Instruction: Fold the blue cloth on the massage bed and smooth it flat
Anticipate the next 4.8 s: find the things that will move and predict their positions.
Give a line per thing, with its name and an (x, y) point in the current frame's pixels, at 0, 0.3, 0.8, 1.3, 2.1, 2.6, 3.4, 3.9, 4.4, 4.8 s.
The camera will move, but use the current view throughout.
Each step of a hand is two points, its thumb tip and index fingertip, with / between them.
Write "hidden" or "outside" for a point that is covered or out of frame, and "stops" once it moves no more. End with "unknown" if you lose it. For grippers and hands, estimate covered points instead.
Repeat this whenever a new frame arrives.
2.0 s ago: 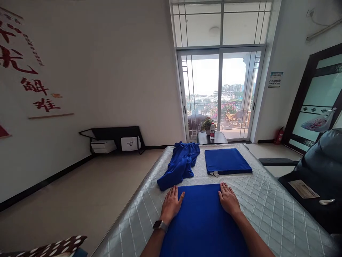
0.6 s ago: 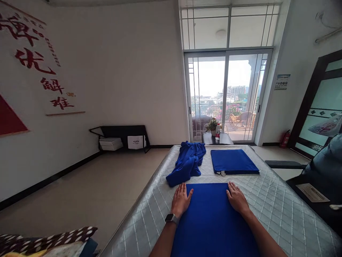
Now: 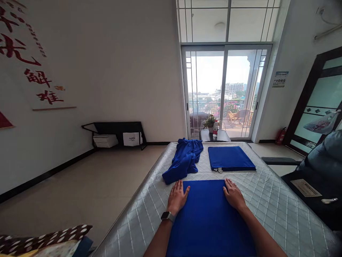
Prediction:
left hand: (189, 187)/(182, 181) (189, 188)/(182, 181) (189, 188)/(182, 181) (190, 188)/(182, 181) (236, 189)/(233, 182) (207, 188)/(201, 181) (192, 188)/(184, 181) (191, 188)/(185, 181) (197, 187)/(190, 181) (239, 191)/(238, 184)

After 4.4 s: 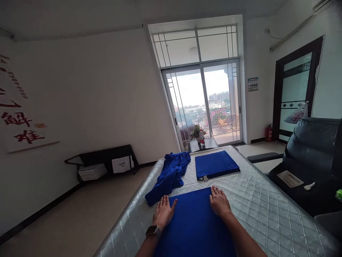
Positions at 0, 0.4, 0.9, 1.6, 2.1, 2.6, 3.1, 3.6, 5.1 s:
left hand: (178, 200)/(172, 196) (220, 195)/(219, 188) (217, 195)/(215, 187) (216, 195)/(212, 189) (193, 201)/(188, 193) (173, 203)/(167, 198) (172, 203)/(165, 197) (170, 203)/(167, 198) (211, 206)/(208, 195)
right hand: (211, 197)/(211, 188) (212, 202)/(211, 189) (211, 202)/(210, 189) (212, 200)/(210, 189) (212, 196)/(212, 188) (210, 196)/(211, 188) (209, 196)/(210, 188) (208, 200)/(210, 190) (212, 205)/(210, 194)

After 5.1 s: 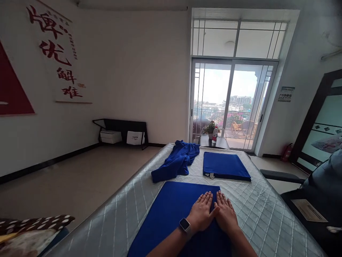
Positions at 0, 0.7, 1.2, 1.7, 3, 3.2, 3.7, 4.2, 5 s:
left hand: (217, 207)/(214, 194) (173, 199)/(171, 188) (172, 199)/(169, 188) (185, 200)/(184, 188) (169, 206)/(166, 193) (169, 206)/(166, 194) (169, 207)/(166, 193) (220, 233)/(218, 212) (158, 227)/(161, 208)
right hand: (216, 206)/(216, 194) (215, 204)/(217, 193) (212, 211)/(216, 199) (214, 211)/(218, 199) (211, 211)/(216, 199) (212, 212)/(217, 200) (213, 228)/(218, 212) (217, 231)/(218, 214) (215, 229)/(219, 212)

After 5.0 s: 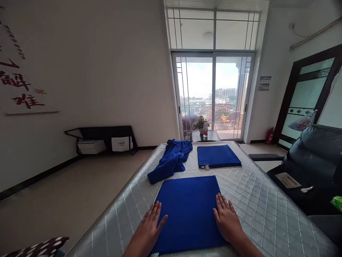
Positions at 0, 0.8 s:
right hand: (214, 210)/(216, 197) (216, 224)/(218, 209)

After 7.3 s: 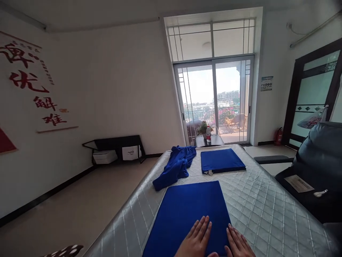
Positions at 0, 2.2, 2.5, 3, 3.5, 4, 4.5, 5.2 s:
right hand: (226, 247)/(223, 233) (215, 215)/(219, 202) (217, 215)/(217, 202) (218, 213)/(220, 201) (218, 211)/(219, 201) (212, 200)/(213, 190) (211, 195)/(214, 186) (213, 195)/(216, 185)

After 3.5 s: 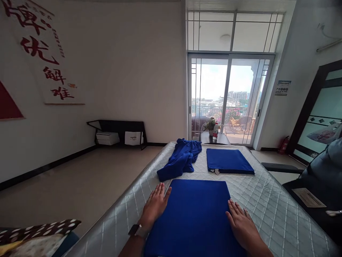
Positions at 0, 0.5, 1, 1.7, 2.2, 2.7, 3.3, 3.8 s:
left hand: (169, 192)/(167, 185) (181, 197)/(176, 187) (180, 196)/(172, 187) (201, 192)/(196, 183) (212, 196)/(207, 186) (183, 189)/(179, 182) (181, 188)/(175, 181) (182, 189)/(176, 181)
right hand: (228, 215)/(227, 203) (223, 202)/(222, 192) (219, 196)/(222, 187) (222, 196)/(224, 186) (222, 196)/(224, 187) (221, 196)/(223, 187) (219, 193)/(220, 184) (221, 190)/(222, 182)

